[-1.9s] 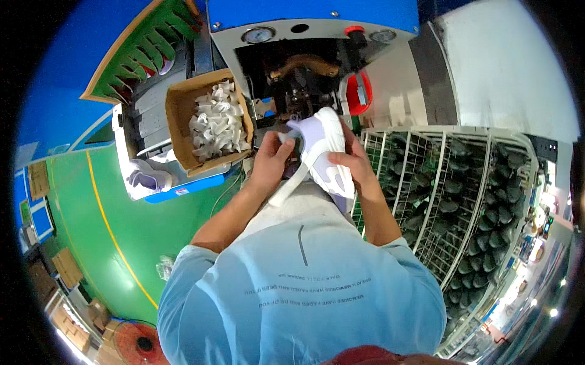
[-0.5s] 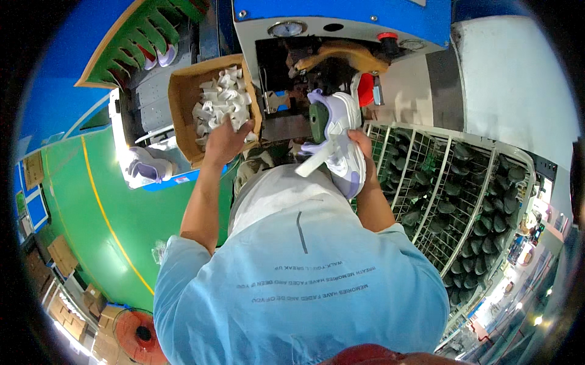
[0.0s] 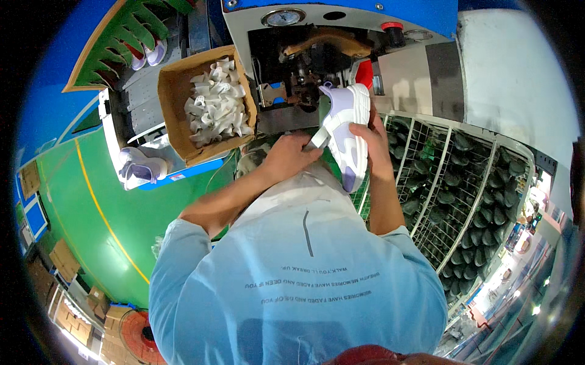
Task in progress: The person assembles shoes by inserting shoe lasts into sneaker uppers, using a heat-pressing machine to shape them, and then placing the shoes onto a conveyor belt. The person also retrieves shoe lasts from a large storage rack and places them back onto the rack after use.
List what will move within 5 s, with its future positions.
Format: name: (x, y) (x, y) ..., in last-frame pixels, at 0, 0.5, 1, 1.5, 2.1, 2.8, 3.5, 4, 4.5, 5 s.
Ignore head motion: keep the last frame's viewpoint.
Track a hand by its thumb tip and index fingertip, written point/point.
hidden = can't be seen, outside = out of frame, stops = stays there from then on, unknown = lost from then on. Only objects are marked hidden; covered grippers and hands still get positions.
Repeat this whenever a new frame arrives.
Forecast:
white and lilac sneaker: (347, 135) (328, 101) (331, 87) (327, 157) (283, 142) (309, 150) (146, 150) (178, 231) hidden hidden
white and lilac sneaker: (142, 168) (142, 168) (142, 168) (142, 168) (142, 168) (142, 168) (142, 168) (166, 247) hidden hidden
dark green shoe last: (325, 109) (326, 106) (326, 102) (326, 98) (358, 132) (426, 210) hidden hidden hidden hidden
left hand: (323, 157)/(311, 153) (320, 115)/(324, 126) (279, 125)/(284, 132) (311, 128)/(328, 156) (268, 127)/(274, 130) (301, 149)/(291, 146) (164, 164)/(154, 164) (190, 248)/(184, 247) (207, 291)/(210, 292) (167, 79)/(154, 81)
right hand: (354, 124)/(360, 99) (315, 95)/(328, 57) (319, 84)/(337, 53) (324, 181)/(334, 150) (348, 172)/(371, 149) (424, 221)/(425, 226) (348, 122)/(352, 106) (287, 107)/(280, 94) (260, 103)/(249, 90) (259, 14)/outside

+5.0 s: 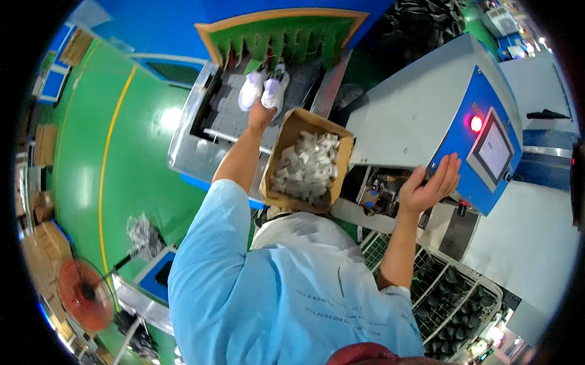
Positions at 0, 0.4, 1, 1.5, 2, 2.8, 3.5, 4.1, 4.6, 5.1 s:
white and lilac sneaker: (274, 89) (278, 93) (346, 174) (397, 233) (392, 248) (385, 256) (396, 213) (403, 198) (367, 252) (328, 233)
dark green shoe last: (279, 71) (278, 85) (320, 154) (369, 202) (395, 230) hidden hidden hidden (384, 209) (383, 203)
small white plastic heel insert: hidden hidden hidden hidden hidden (367, 245) (367, 216) hidden hidden hidden
left hand: (275, 109)/(261, 99) (278, 102)/(265, 91) (329, 199)/(330, 159) (368, 227)/(361, 208) (351, 196)/(348, 203) (367, 247)/(366, 238) (373, 213)/(373, 218) (314, 187)/(312, 193) (370, 215)/(367, 234) (336, 207)/(335, 217)
right hand: (422, 165)/(447, 155) (415, 184)/(446, 175) (374, 230)/(423, 190) (380, 253)/(427, 236) (401, 252)/(407, 222) (389, 257)/(394, 237) (386, 210)/(412, 190) (383, 211)/(409, 199) (354, 264)/(374, 247) (381, 218)/(381, 210)

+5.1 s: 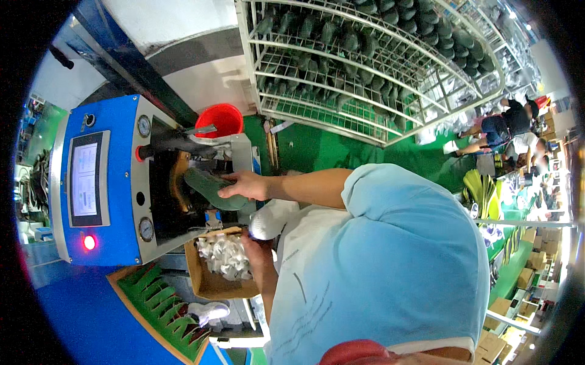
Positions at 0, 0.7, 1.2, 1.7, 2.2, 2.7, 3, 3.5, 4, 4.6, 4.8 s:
white and lilac sneaker: (272, 220) (297, 176) (332, 133) (337, 119) (326, 126) (312, 140) (278, 205) (263, 321) stops
white and lilac sneaker: (208, 312) (208, 312) (208, 312) (208, 312) (208, 312) (208, 312) (208, 312) (208, 312) (204, 314) (185, 316) (192, 305)
dark green shoe last: (214, 188) (332, 108) (433, 85) (452, 73) (463, 2) (453, 20) hidden hidden hidden hidden hidden
dark green shoe last: hidden hidden hidden hidden hidden hidden hidden hidden hidden (190, 317) (197, 306)
left hand: (243, 228)/(256, 217) (271, 185)/(263, 190) (299, 145)/(293, 147) (304, 135)/(301, 136) (299, 144)/(293, 146) (291, 163)/(287, 166) (255, 249)/(245, 246) (267, 309)/(268, 311) (211, 302)/(211, 309) (197, 307)/(192, 315) (216, 304)/(195, 303)
right hand: (224, 194)/(224, 182) (351, 125)/(349, 106) (444, 104)/(450, 91) (467, 94)/(471, 83) (473, 17)/(472, 4) (471, 22)/(465, 16) outside (230, 105)/(207, 100) (148, 245)/(128, 233) (155, 249)/(128, 237) (202, 274)/(166, 254)

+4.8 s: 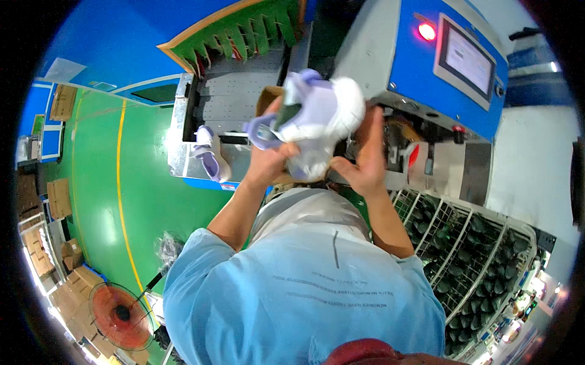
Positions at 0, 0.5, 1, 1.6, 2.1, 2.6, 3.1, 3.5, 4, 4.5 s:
white and lilac sneaker: (311, 123) (393, 223) (397, 212) (409, 171) (404, 153) (416, 178) (365, 223) (347, 203) (385, 237) (388, 242)
dark green shoe last: (287, 113) (372, 188) hidden hidden hidden (406, 140) (388, 169) (406, 204) outside (442, 359)
small white plastic heel insert: hidden (365, 172) (370, 181) (376, 175) (320, 160) hidden hidden hidden hidden hidden
left hand: (300, 151)/(283, 105) (363, 221)/(364, 220) (378, 188)/(370, 184) (380, 180)/(377, 175) (330, 162)/(323, 158) (344, 156)/(343, 165) (353, 196)/(353, 202) (337, 170)/(339, 179) (383, 212)/(375, 209) (380, 220)/(371, 216)
right hand: (343, 150)/(372, 112) (387, 209)/(384, 193) (396, 211)/(398, 180) (400, 166)/(421, 144) (386, 154)/(404, 134) (384, 184)/(401, 169) (382, 190)/(391, 182) (396, 228)/(409, 210) outside (447, 364)/(448, 361)

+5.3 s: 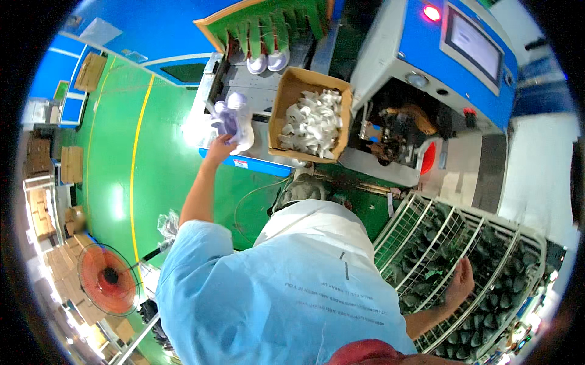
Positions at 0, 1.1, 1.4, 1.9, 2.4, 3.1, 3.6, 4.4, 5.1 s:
white and lilac sneaker: (220, 119) (197, 338) hidden hidden hidden hidden hidden hidden hidden
white and lilac sneaker: (239, 121) (201, 325) hidden hidden hidden hidden hidden hidden hidden
white and lilac sneaker: (278, 59) (278, 59) (278, 59) (276, 60) (284, 44) (354, 115) (412, 153) (423, 157) (413, 204)
dark green shoe last: hidden hidden hidden hidden (281, 51) (328, 91) hidden hidden hidden
left hand: (237, 144)/(233, 139) (201, 333)/(208, 338) (227, 218)/(228, 218) (282, 66)/(270, 60) (284, 62)/(272, 49) (326, 133)/(339, 110) (378, 149)/(372, 130) (394, 133)/(384, 126) (374, 151)/(370, 164)
right hand: (459, 267)/(464, 261) (400, 157)/(394, 142) (418, 85)/(425, 66) (410, 74)/(428, 59) (407, 82)/(432, 68) (364, 138)/(397, 94) (401, 171)/(435, 147) (405, 174)/(452, 169) (407, 201)/(419, 166)

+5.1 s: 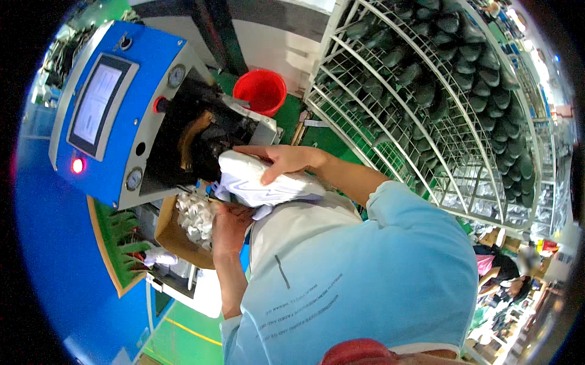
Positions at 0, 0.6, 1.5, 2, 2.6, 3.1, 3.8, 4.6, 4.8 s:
white and lilac sneaker: (265, 182) (255, 174) (211, 150) (209, 153) (277, 210) (266, 198) (310, 172) (205, 283) (208, 284)
dark green shoe last: hidden (249, 188) hidden hidden (230, 164) (356, 127) (444, 120) hidden hidden
left hand: (217, 200)/(237, 194) (241, 186)/(240, 180) (236, 180)/(240, 184) (216, 198)/(225, 197) (246, 201)/(264, 195) (233, 192)/(250, 189) (293, 173)/(284, 176) (219, 281)/(220, 285) (185, 260)/(190, 265)
right hand: (264, 186)/(236, 150) (272, 161)/(252, 142) (213, 152)/(200, 122) (229, 161)/(210, 133) (234, 174)/(247, 142) (358, 158)/(373, 133) (447, 125)/(452, 126) (133, 173)/(117, 159) (126, 189)/(113, 168)

